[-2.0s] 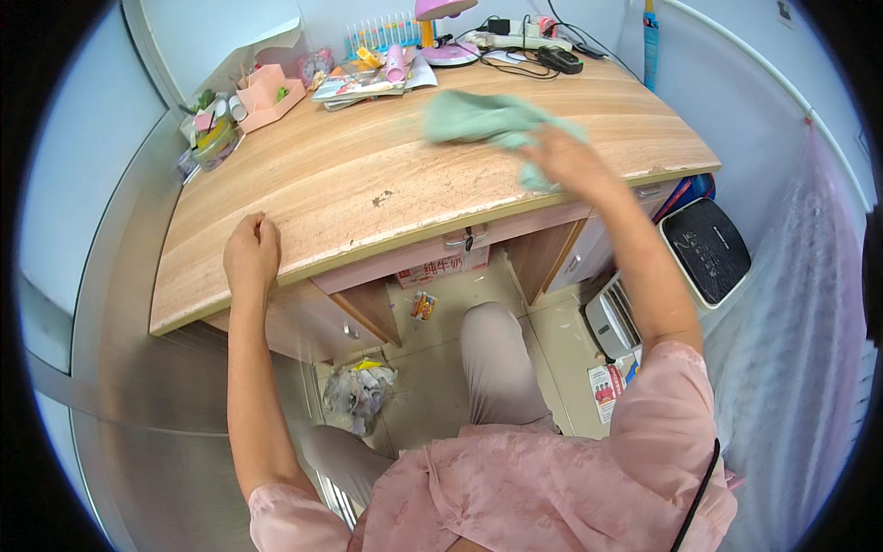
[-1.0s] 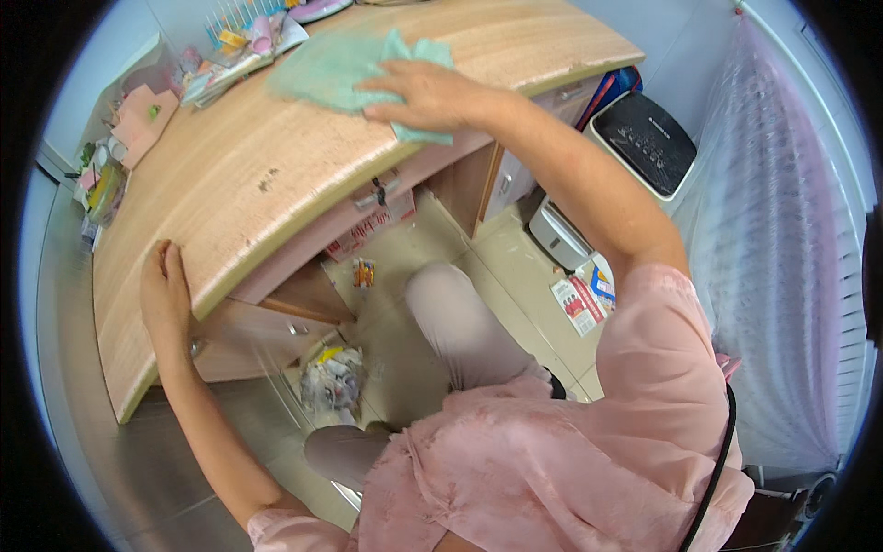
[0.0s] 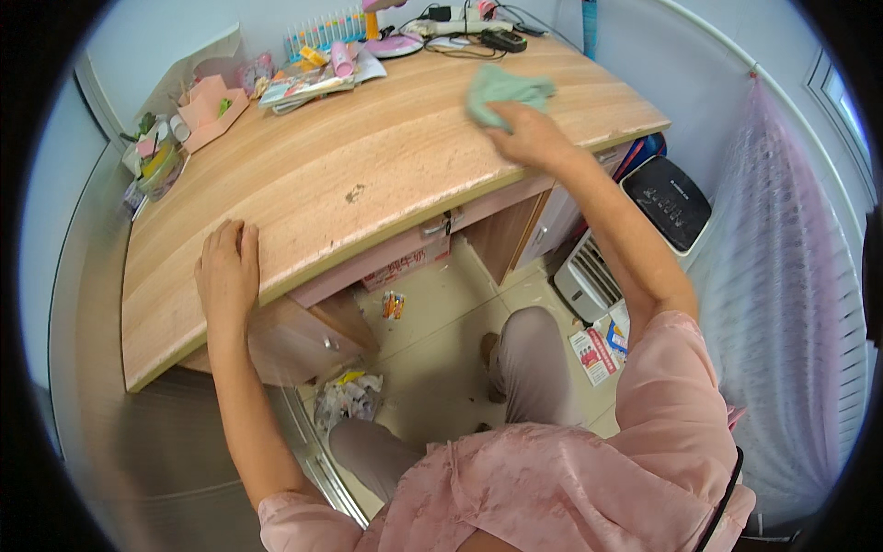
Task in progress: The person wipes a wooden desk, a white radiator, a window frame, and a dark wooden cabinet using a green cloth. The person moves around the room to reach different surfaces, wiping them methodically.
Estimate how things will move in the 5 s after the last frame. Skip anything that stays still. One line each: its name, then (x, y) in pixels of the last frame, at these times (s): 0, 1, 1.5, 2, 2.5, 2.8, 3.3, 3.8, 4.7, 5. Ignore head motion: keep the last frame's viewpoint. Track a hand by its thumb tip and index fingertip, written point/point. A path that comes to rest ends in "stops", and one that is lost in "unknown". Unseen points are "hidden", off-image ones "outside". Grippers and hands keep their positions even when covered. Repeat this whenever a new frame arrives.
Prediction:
green cloth: (505, 94) (409, 157) (349, 182) (536, 82) (640, 116) (521, 117) (587, 94) (627, 109) (512, 116) (596, 110)
left hand: (249, 228)/(238, 225) (243, 230)/(229, 227) (251, 243)/(238, 229) (260, 267)/(244, 241) (303, 222)/(300, 198) (442, 138)/(426, 121) (430, 141)/(407, 123) (440, 136)/(419, 117) (427, 146)/(406, 127) (426, 143)/(406, 124)
right hand: (490, 130)/(490, 108) (447, 209)/(419, 185) (388, 246)/(364, 208) (550, 112)/(559, 95) (613, 126)/(626, 120) (536, 165)/(532, 139) (563, 115)/(567, 105) (595, 116)/(607, 111) (507, 150)/(502, 141) (584, 129)/(589, 122)

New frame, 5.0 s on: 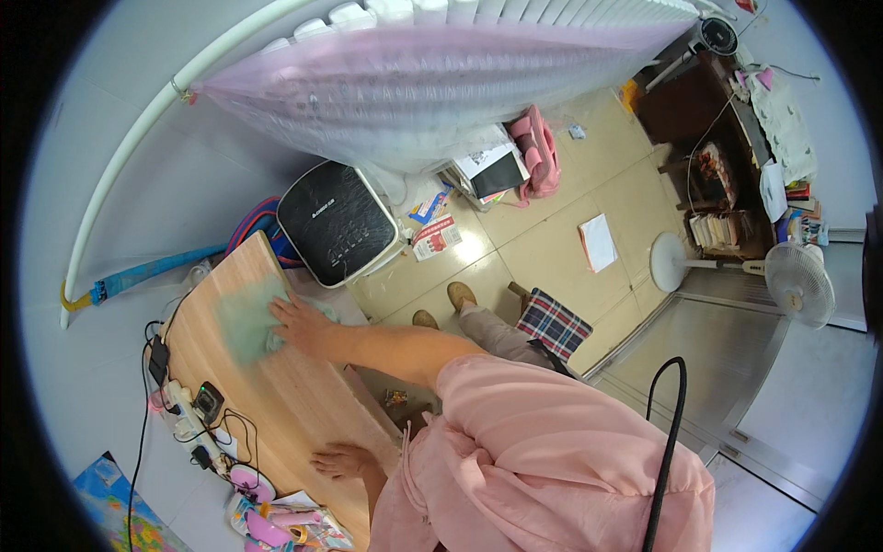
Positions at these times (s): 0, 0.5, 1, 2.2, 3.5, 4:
green cloth: (262, 317) (280, 320) outside outside outside outside
left hand: (327, 443)/(311, 455) (334, 441)/(317, 452) (333, 439)/(322, 448) outside outside outside
right hand: (293, 340)/(277, 326) (312, 321)/(299, 316) outside outside outside outside

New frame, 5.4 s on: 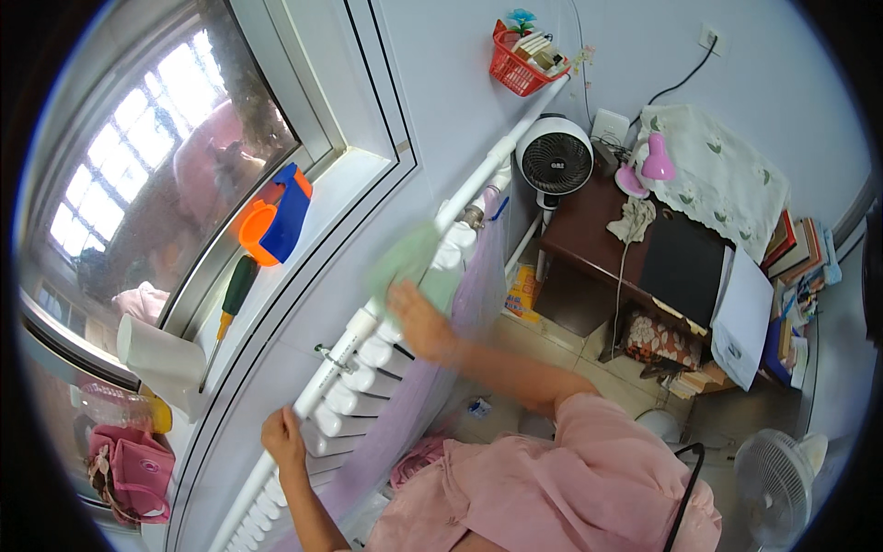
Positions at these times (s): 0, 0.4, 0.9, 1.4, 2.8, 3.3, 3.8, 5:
green cloth: (411, 272) (442, 267) (503, 208) (501, 151) (500, 156) (501, 142) (507, 137) (580, 140)
left hand: (285, 411)/(287, 415) (312, 372)/(311, 384) (307, 378)/(306, 388) (303, 381)/(302, 391) (300, 379)/(300, 392) (363, 279)/(359, 279) (391, 257)/(384, 272) (386, 261)/(377, 279)
right hand: (408, 310)/(396, 291) (433, 307)/(419, 294) (486, 201)/(491, 190) (478, 171)/(475, 163) (481, 152)/(487, 144) (501, 146)/(503, 139) (509, 141)/(509, 129) (579, 138)/(586, 143)

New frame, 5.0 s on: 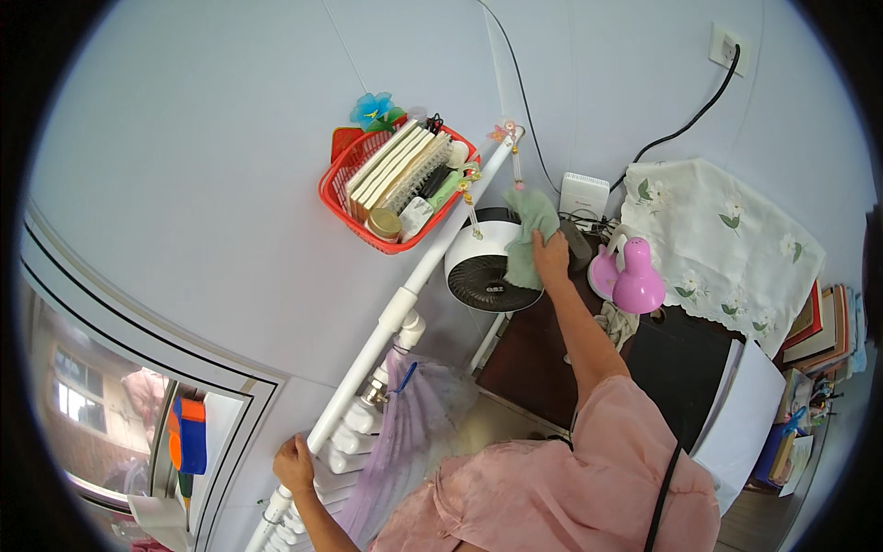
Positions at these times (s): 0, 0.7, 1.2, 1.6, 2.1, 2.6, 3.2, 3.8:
green cloth: (531, 235) (477, 237) (497, 178) (498, 179) (390, 304) (373, 327) (322, 370) (181, 267)
left hand: (298, 436)/(298, 444) (296, 436)/(297, 447) (297, 441)/(297, 449) (295, 440)/(297, 451) (298, 439)/(299, 446) (304, 436)/(307, 443) (310, 438)/(313, 450) (316, 436)/(319, 447)
right hand: (529, 234)/(542, 234) (453, 223)/(457, 208) (469, 197)/(472, 183) (470, 203)/(468, 192) (387, 341)/(376, 329) (381, 359)/(368, 346) (318, 375)/(317, 355) (208, 320)/(183, 279)

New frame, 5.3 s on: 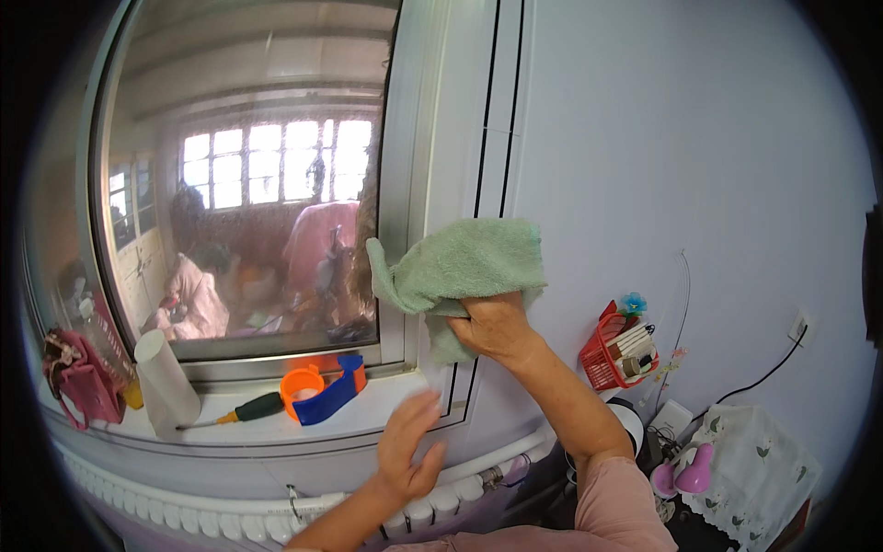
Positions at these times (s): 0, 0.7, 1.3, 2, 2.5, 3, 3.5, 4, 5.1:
green cloth: (462, 273) (479, 66) (430, 374) (370, 100) (369, 186) (383, 356) (314, 243) (297, 169) (256, 203)
blue and orange tape dispenser: (323, 391) (323, 391) (323, 391) (323, 391) (323, 391) (323, 391) (323, 391) (323, 391) (359, 387)
left hand: (439, 438)/(434, 405) (504, 53)/(461, 34) (439, 360)/(414, 338) (400, 100)/(403, 56) (400, 191)/(391, 142) (394, 371)/(399, 333) (347, 266)/(335, 225) (349, 144)/(332, 96) (293, 203)/(288, 161)
right hand: (447, 306)/(441, 273) (498, 505)/(492, 494) (490, 519)/(486, 513) (527, 520)/(527, 511) (507, 525)/(503, 519) (503, 529)/(498, 523) (491, 528)/(487, 523) (439, 510)/(432, 499) (366, 402)/(358, 384)

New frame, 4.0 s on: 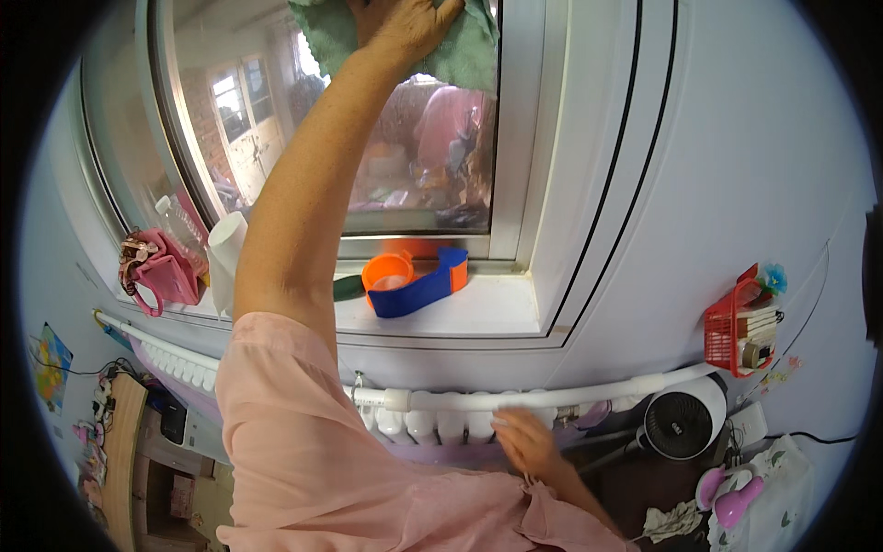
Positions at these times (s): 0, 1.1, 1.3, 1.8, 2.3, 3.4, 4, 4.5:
green cloth: (400, 34) (349, 73) (420, 206) (358, 136) (325, 142) (364, 209) (357, 227) (394, 207)
blue and orange tape dispenser: (414, 283) (456, 281) (456, 287) (466, 281) (473, 286) stops
green and yellow screwdriver: (344, 288) (344, 288) (344, 288) (344, 288) (324, 302) (607, 507) hidden hidden
left hand: (463, 5)/outside (396, 71)/(386, 26) (438, 213)/(458, 176) (378, 138)/(364, 91) (346, 147)/(328, 101) (366, 206)/(373, 171) (368, 237)/(371, 196) (415, 221)/(434, 176)
right hand: (501, 436)/(498, 424) (461, 301)/(456, 278) (454, 301)/(452, 282) (422, 308)/(421, 277) (358, 313)/(360, 302) (593, 506)/(595, 510) (645, 517)/(644, 530) (581, 472)/(595, 465)

